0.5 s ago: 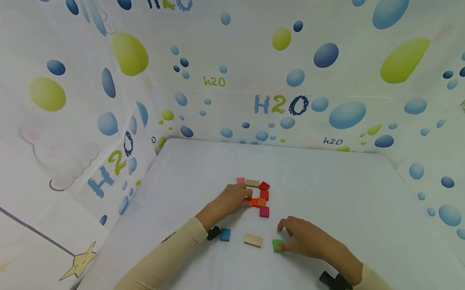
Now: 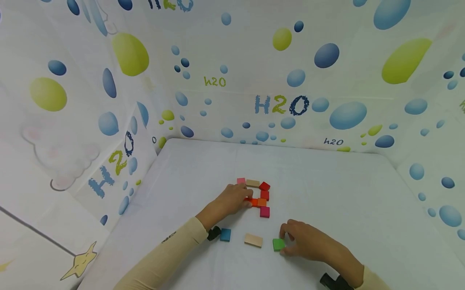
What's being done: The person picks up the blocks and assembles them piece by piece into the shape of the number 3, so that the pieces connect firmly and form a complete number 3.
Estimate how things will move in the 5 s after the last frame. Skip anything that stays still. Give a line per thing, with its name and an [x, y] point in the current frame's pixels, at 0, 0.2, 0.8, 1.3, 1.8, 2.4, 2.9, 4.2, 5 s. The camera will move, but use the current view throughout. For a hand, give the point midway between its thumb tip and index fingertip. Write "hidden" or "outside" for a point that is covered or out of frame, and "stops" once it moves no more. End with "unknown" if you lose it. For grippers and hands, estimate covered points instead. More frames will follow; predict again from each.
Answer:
green square block: [279, 245] [277, 241] [276, 237] [273, 234] [270, 230] [267, 226] stops
right hand: [275, 248] [274, 245] [274, 243] [272, 239] [268, 236] [264, 232] stops

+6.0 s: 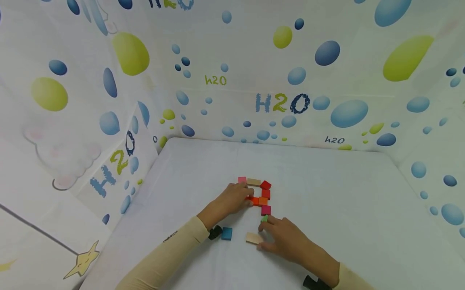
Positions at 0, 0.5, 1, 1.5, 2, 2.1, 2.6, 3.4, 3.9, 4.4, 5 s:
rectangular plain wooden block: [254, 238] [255, 238] [252, 233] [251, 229] [252, 227] stops
right hand: [253, 242] [254, 244] [251, 238] [250, 233] [251, 230] [251, 230] [252, 227] [253, 228] [259, 223] [265, 226] [264, 226]

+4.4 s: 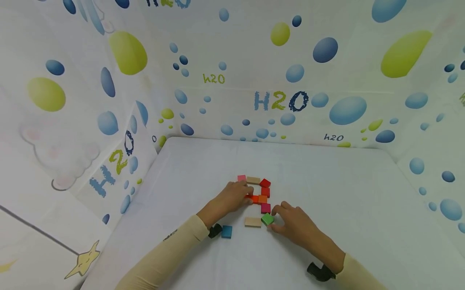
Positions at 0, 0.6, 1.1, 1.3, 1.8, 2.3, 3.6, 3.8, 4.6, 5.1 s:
blue square block: [227, 232] [227, 232] [227, 232] [227, 232] [227, 232] [227, 231] [234, 222] [234, 221] stops
right hand: [265, 223] [264, 224] [257, 224] [251, 224] [228, 230] [223, 233] [230, 224] stops

